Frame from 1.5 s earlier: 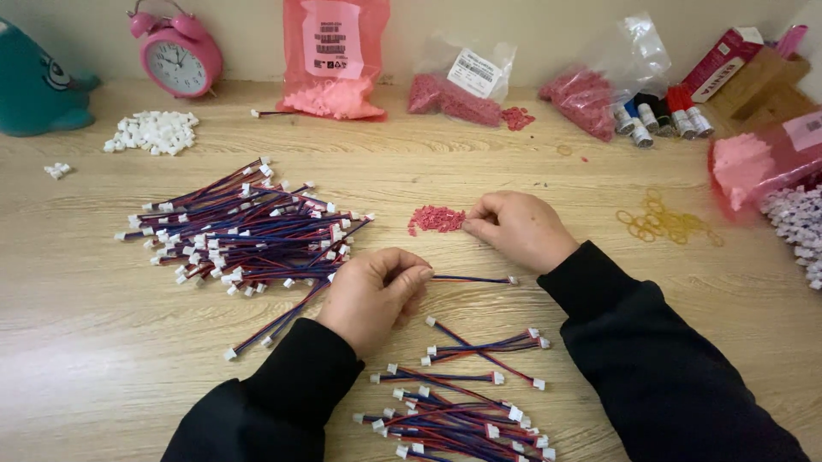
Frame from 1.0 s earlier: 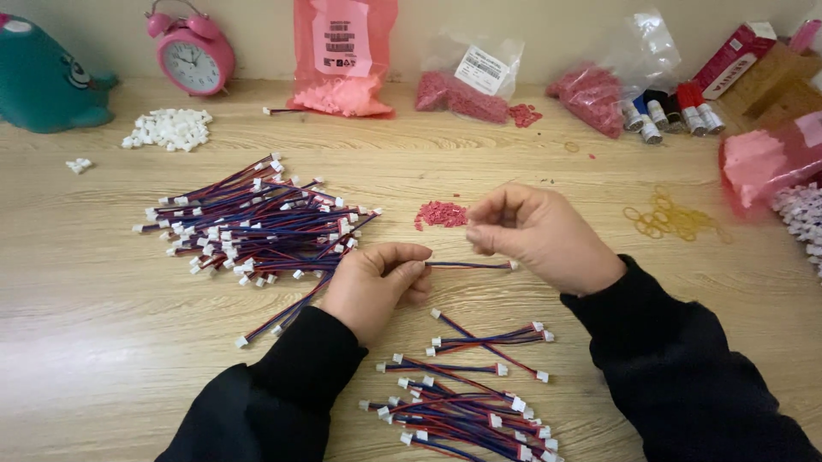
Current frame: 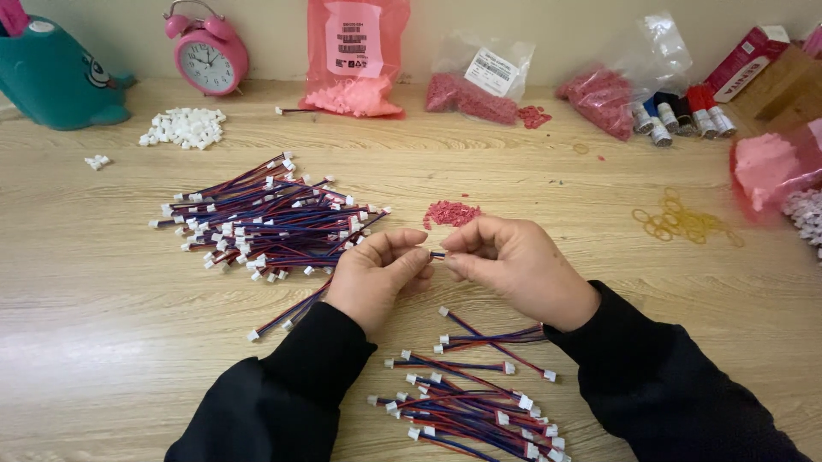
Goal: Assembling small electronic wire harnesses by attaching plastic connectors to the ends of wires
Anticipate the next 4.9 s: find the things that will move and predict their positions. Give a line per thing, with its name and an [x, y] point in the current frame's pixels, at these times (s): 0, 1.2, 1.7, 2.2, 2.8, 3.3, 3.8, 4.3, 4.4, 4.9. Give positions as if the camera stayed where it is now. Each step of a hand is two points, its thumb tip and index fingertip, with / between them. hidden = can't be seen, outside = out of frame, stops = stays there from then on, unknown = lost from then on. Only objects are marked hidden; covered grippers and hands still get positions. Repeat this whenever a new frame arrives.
red and blue wire harness with white connectors: [462, 258] [454, 261] [460, 263] [247, 184] hidden hidden hidden hidden hidden hidden
red and blue wire harness with white connectors: [496, 345] [496, 345] [496, 345] [492, 345] [475, 296] [486, 296] [473, 256] [459, 256] [453, 256] [458, 252]
red and blue wire harness with white connectors: [495, 338] [495, 338] [495, 338] [470, 337] [475, 323] [481, 308] stops
red and blue wire harness with white connectors: [496, 343] [496, 343] [496, 343] [475, 342] [474, 305] [470, 326] stops
left hand: [425, 253]/[422, 238] [429, 258]/[422, 231] [438, 260]/[436, 232] [240, 207]/[250, 197] [447, 279]/[453, 269] [429, 265]/[435, 258] [424, 255]/[426, 248] [421, 255]/[419, 241] [422, 252]/[420, 240] [426, 254]/[423, 235]
right hand: [453, 265]/[447, 247] [436, 260]/[434, 263] [447, 269]/[437, 263] [447, 333]/[463, 319] [463, 292]/[458, 281] [496, 220]/[496, 212] [487, 212]/[493, 214] [465, 239]/[459, 216] [449, 257]/[444, 234] [436, 259]/[431, 251]

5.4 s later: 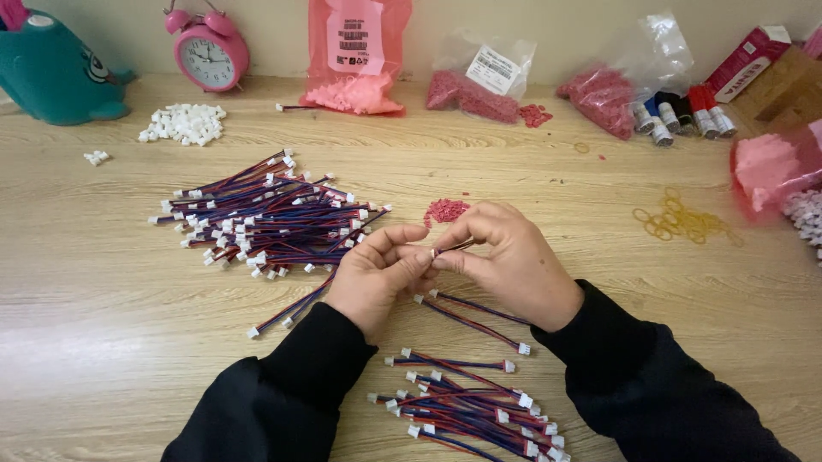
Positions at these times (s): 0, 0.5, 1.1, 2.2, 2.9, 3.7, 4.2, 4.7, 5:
red and blue wire harness with white connectors: [467, 244] [472, 251] [472, 249] [470, 250] [323, 226] hidden hidden hidden hidden
red and blue wire harness with white connectors: [485, 308] [485, 308] [485, 308] [485, 308] [482, 293] [483, 265] [475, 254] [465, 245] [480, 250]
left hand: [430, 254]/[424, 234] [426, 255]/[421, 230] [431, 254]/[429, 227] [431, 249]/[438, 228] [330, 228]/[331, 200] [439, 259]/[442, 256] [431, 250]/[435, 244] [424, 247]/[427, 236] [428, 247]/[430, 236]
right hand: [430, 258]/[432, 246] [439, 255]/[435, 257] [447, 256]/[433, 249] [439, 256]/[430, 249] [482, 298]/[487, 293] [465, 192]/[466, 191] [488, 193]/[485, 188] [460, 247]/[454, 231] [445, 250]/[444, 242]

